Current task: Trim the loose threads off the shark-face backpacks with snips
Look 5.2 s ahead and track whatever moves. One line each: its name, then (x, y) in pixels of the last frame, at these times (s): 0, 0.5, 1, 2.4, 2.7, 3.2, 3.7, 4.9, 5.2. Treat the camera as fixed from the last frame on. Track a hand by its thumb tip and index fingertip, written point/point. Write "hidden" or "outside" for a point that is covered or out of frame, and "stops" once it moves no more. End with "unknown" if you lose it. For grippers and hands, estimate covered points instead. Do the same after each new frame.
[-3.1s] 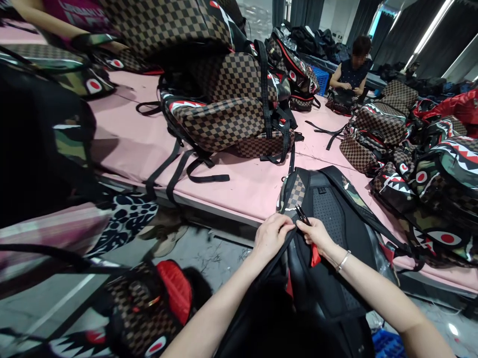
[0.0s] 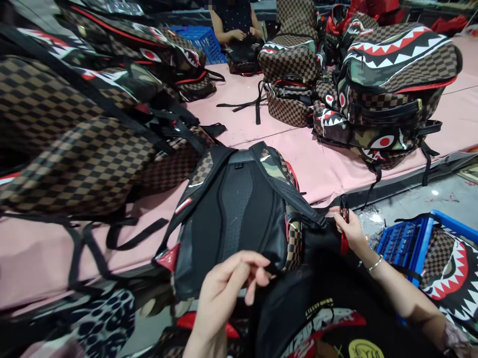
red-handled thread snips: (344, 219) (321, 225) (281, 241) (277, 224) (274, 229) (283, 243) (281, 240) (278, 204) (280, 205)
checkered camo shark backpack with black padded back: (238, 217) (237, 216) (231, 217) (224, 219) (224, 219) (228, 219) stops
left hand: (251, 265)/(267, 269) (285, 242)/(285, 231) (267, 248)/(263, 234) (257, 244)/(253, 233) (256, 239)/(255, 242) (241, 226)/(243, 227) (253, 215)/(254, 221) (263, 218)/(258, 215) (263, 219)/(258, 214)
right hand: (332, 214)/(327, 212) (302, 237)/(297, 232) (269, 253)/(265, 243) (278, 225)/(278, 224) (274, 227)/(278, 227) (270, 260)/(269, 237) (272, 251)/(267, 233) (276, 207)/(277, 204) (280, 209)/(281, 205)

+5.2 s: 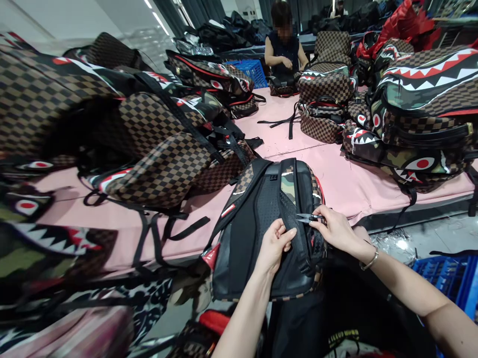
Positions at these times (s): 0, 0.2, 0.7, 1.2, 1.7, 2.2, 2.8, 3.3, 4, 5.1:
checkered camo shark backpack with black padded back: (268, 225) (268, 224) (269, 224) (271, 225) (287, 186) (278, 194) (266, 225) stops
left hand: (299, 230)/(292, 224) (299, 231)/(293, 224) (305, 230)/(301, 221) (302, 227)/(284, 205) (301, 211)/(297, 211) (292, 213)/(290, 215) (294, 217)/(294, 226) (296, 217)/(295, 225) (298, 219)/(298, 223) (278, 229)/(285, 242)
right hand: (313, 222)/(313, 218) (311, 221)/(313, 217) (310, 209)/(314, 218) (308, 223)/(311, 219) (303, 226)/(305, 217) (298, 229)/(302, 222) (312, 220)/(312, 220) (314, 223)/(314, 223) (304, 225)/(308, 222) (302, 213)/(304, 210)

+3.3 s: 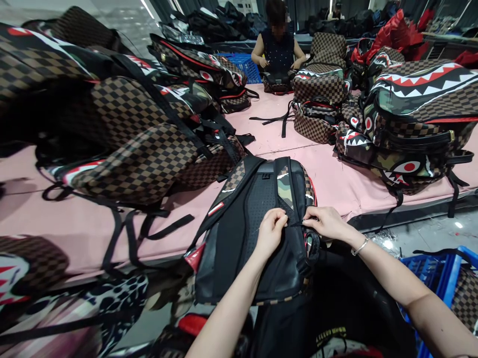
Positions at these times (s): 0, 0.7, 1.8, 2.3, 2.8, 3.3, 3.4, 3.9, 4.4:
red-handled thread snips: (309, 221) (306, 216) (309, 210) (301, 213) (295, 264) (300, 263) (304, 264) (304, 236) (301, 238)
left hand: (287, 216)/(286, 224) (289, 219)/(289, 223) (268, 228)/(276, 241) (277, 233)/(271, 239) (275, 234)/(264, 240) (265, 230)/(266, 226) (267, 230)/(272, 226) (282, 235)/(287, 229) (290, 235)/(296, 230)
right hand: (305, 222)/(306, 223) (295, 225)/(299, 222) (293, 212)/(296, 210) (289, 215)/(286, 216) (292, 266)/(292, 262) (298, 264)/(296, 262) (298, 271)/(298, 257) (311, 235)/(307, 233) (309, 238)/(309, 236)

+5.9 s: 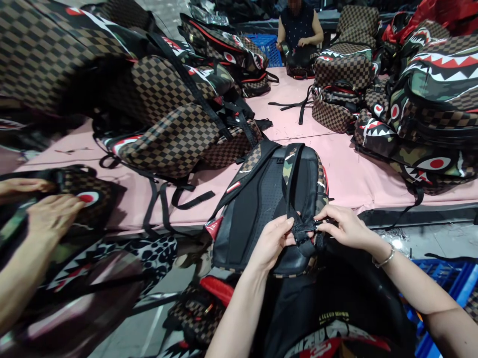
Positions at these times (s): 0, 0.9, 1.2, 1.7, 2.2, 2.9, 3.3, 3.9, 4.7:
red-handled thread snips: (311, 226) (308, 223) (307, 224) (323, 224) (337, 207) (317, 226) (316, 229) stops
right hand: (318, 225)/(317, 223) (312, 224)/(313, 223) (313, 224)/(313, 222) (311, 232)/(304, 222) (322, 208)/(325, 211) (319, 227)/(316, 223) (318, 229)/(316, 227) stops

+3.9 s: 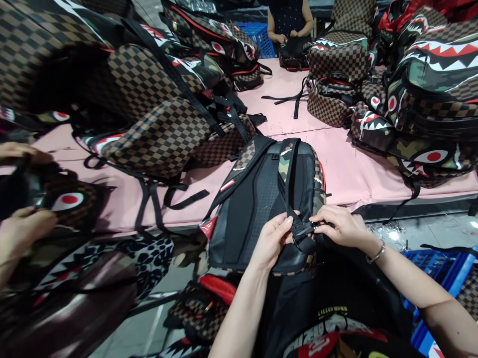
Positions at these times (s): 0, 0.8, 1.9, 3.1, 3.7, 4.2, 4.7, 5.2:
red-handled thread snips: (311, 227) (311, 227) (309, 226) (319, 241) (334, 251) (328, 276) (317, 261) (315, 256)
checkered camo shark backpack with black padded back: (266, 201) (267, 201) (268, 202) (271, 202) (276, 205) (273, 206) (272, 204) (273, 202)
left hand: (297, 219)/(301, 212) (296, 218)/(300, 214) (296, 219)/(299, 214) (264, 208)/(269, 209) (324, 306)/(339, 303) (283, 269)/(287, 265) (315, 270)/(317, 280) (315, 264)/(318, 264)
right hand: (314, 229)/(312, 224) (314, 227)/(313, 225) (313, 226)/(312, 226) (317, 245)/(310, 235) (315, 261)/(321, 265) (328, 285)/(330, 277) (321, 267)/(319, 258) (324, 262)/(323, 257)

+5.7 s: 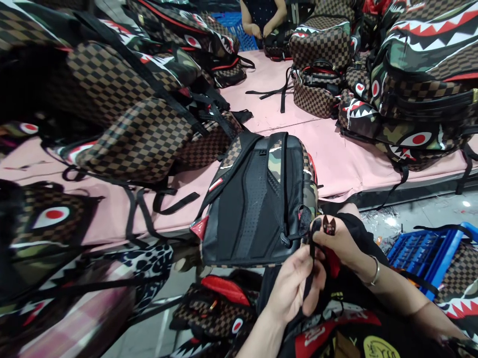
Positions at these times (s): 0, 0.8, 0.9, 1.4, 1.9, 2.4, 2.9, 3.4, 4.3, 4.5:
red-handled thread snips: (329, 231) (315, 235) (315, 236) (320, 219) (311, 235) (315, 237) (306, 225) (310, 215) (297, 219) (309, 210)
checkered camo shark backpack with black padded back: (258, 197) (258, 196) (258, 196) (258, 198) (254, 202) (248, 207) (247, 208) (251, 204) stops
left hand: (310, 261)/(316, 260) (295, 252)/(297, 242) (297, 253)/(299, 242) (272, 227)/(273, 244) (257, 209)/(266, 212) (272, 209)/(278, 218) (284, 212)/(284, 209) (286, 228)/(289, 230) (287, 236)/(294, 230) (290, 233)/(295, 226)
right hand: (310, 236)/(312, 235) (319, 239)/(312, 236) (318, 239)/(312, 237) (310, 221)/(304, 209) (308, 230)/(303, 237) (308, 225)/(286, 218) (298, 217)/(293, 223) (289, 223)/(303, 228) (287, 221)/(296, 223) (300, 212)/(301, 218)

